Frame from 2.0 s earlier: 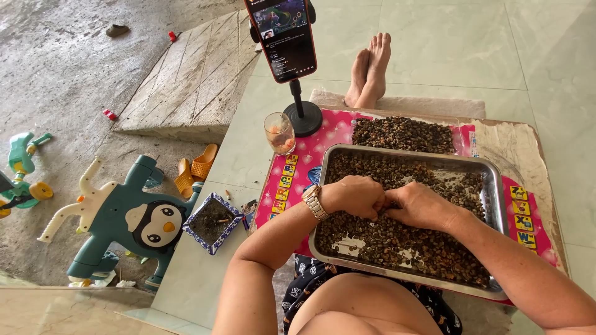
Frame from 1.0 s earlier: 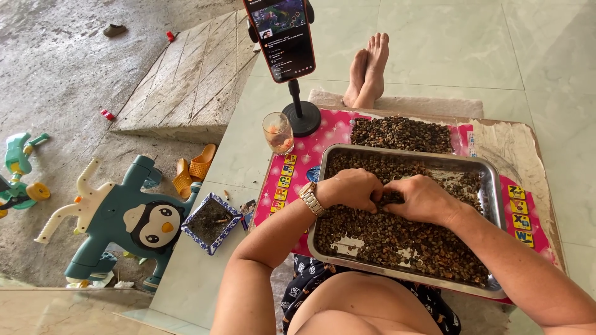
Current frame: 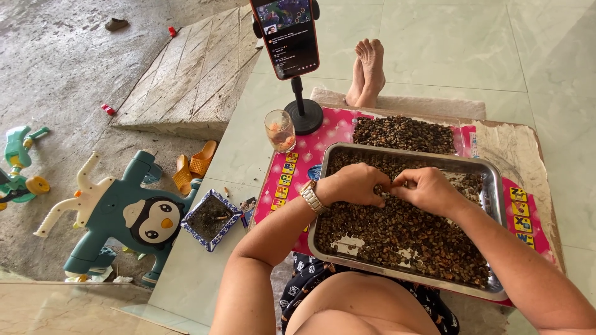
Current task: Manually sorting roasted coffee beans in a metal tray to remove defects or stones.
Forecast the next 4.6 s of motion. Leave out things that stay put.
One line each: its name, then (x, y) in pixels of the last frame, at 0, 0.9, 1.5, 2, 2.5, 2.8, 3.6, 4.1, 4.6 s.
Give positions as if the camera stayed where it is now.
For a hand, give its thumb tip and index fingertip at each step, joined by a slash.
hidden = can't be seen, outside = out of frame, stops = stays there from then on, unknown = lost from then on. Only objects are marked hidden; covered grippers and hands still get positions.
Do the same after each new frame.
left hand: (384, 205)/(385, 194) (381, 203)/(382, 202) (381, 203)/(370, 204) (380, 217)/(376, 212) (386, 199)/(378, 196) (385, 198)/(378, 196) (391, 181)/(388, 185) (387, 192)/(384, 193) (383, 199)/(371, 200)
right hand: (393, 193)/(393, 191) (404, 166)/(412, 189) (390, 212)/(394, 210) (416, 177)/(415, 181) (400, 190)/(397, 190) (394, 199)/(397, 196) (409, 181)/(410, 186) (391, 192)/(394, 192) (407, 175)/(394, 163)

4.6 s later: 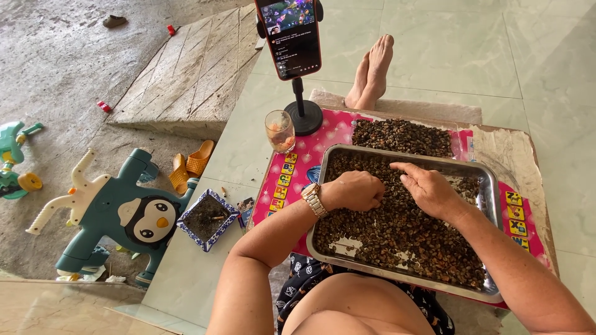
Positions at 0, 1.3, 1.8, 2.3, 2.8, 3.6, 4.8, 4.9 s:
left hand: (380, 201)/(369, 202) (378, 221)/(371, 216) (377, 227)/(376, 219) (389, 191)/(388, 192) (382, 217)/(385, 205) (384, 197)/(374, 197) (378, 218)/(371, 213) (379, 216)/(369, 213)
right hand: (405, 178)/(392, 166) (412, 189)/(404, 192) (397, 215)/(393, 209) (395, 196)/(401, 203) (400, 186)/(397, 189) (397, 208)/(398, 208) (392, 205)/(396, 210) (398, 195)/(399, 202)

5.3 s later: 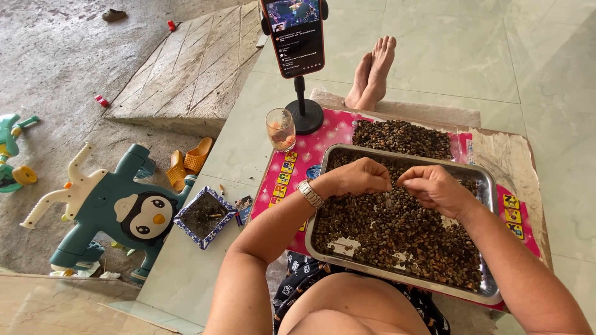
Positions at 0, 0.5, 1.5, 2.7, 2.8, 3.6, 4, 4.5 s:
left hand: (387, 186)/(384, 193) (374, 197)/(372, 190) (386, 192)/(385, 191) (389, 188)/(381, 191) (385, 194)/(382, 192) (387, 128)/(383, 132) (381, 140)/(380, 133) (373, 139)/(381, 141)
right hand: (408, 183)/(403, 183) (387, 207)/(388, 200) (392, 196)/(395, 195) (411, 186)/(405, 186) (402, 191)/(393, 194) (420, 130)/(420, 133) (404, 150)/(406, 139) (424, 158)/(422, 147)

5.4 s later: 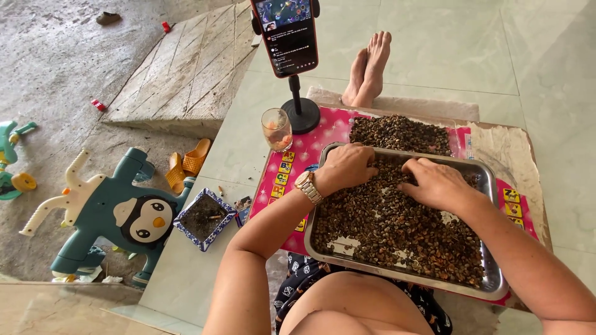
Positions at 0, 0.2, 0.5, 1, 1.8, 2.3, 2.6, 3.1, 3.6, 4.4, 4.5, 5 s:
left hand: (375, 173)/(365, 166) (374, 187)/(364, 175) (378, 192)/(374, 191) (380, 169)/(379, 169) (379, 206)/(376, 199) (388, 178)/(373, 181) (386, 158)/(373, 170) (380, 191)/(371, 190) (383, 169)/(378, 173) (380, 156)/(377, 164) (378, 153)/(374, 164) (382, 212)/(379, 201)
right hand: (403, 186)/(409, 174) (390, 195)/(397, 183) (389, 205)/(391, 205) (392, 179)/(389, 175) (401, 178)/(395, 176) (398, 183)/(394, 181) (400, 185)/(396, 184) (391, 193)/(391, 186) (385, 201)/(391, 191) (389, 185)/(391, 185) (389, 186)/(392, 187) (406, 156)/(418, 166)

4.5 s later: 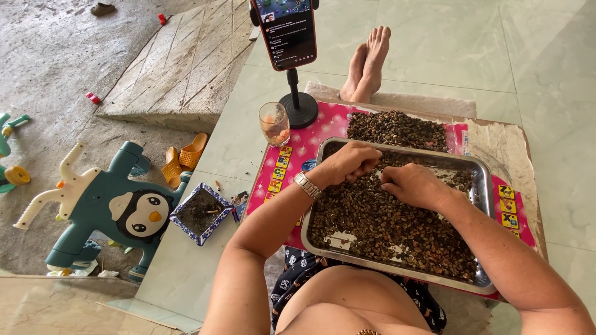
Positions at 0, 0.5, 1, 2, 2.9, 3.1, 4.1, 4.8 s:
left hand: (377, 152)/(372, 162) (380, 210)/(377, 199) (373, 164)/(378, 168) (376, 176)/(374, 180) (377, 160)/(373, 172) (388, 99)/(377, 44) (375, 209)/(384, 198) (359, 191)/(359, 188)
right hand: (387, 185)/(390, 185) (404, 154)/(416, 164) (385, 192)/(391, 196) (384, 204)/(386, 201) (401, 160)/(390, 169) (424, 115)/(424, 126) (398, 217)/(387, 195) (409, 195)/(405, 184)

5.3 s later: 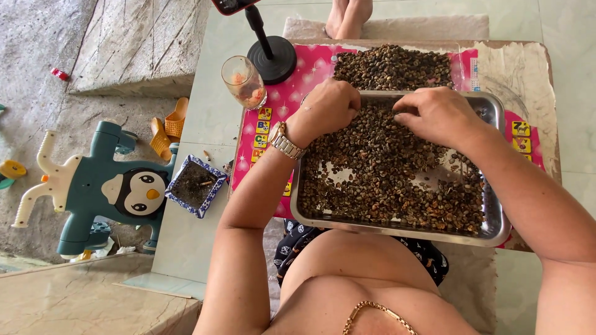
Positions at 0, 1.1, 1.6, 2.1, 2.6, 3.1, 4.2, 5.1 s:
left hand: (353, 112)/(357, 113) (349, 121)/(347, 118) (369, 119)/(366, 117) (366, 130)/(360, 133) (367, 102)/(370, 104) (370, 124)/(371, 121) (342, 115)/(347, 114) (366, 112)/(370, 108)
right hand: (400, 114)/(399, 110) (383, 122)/(381, 116) (382, 125)/(392, 123) (386, 141)/(388, 134) (398, 114)/(389, 102) (386, 118)/(381, 110) (393, 110)/(392, 106) (402, 101)/(404, 110)

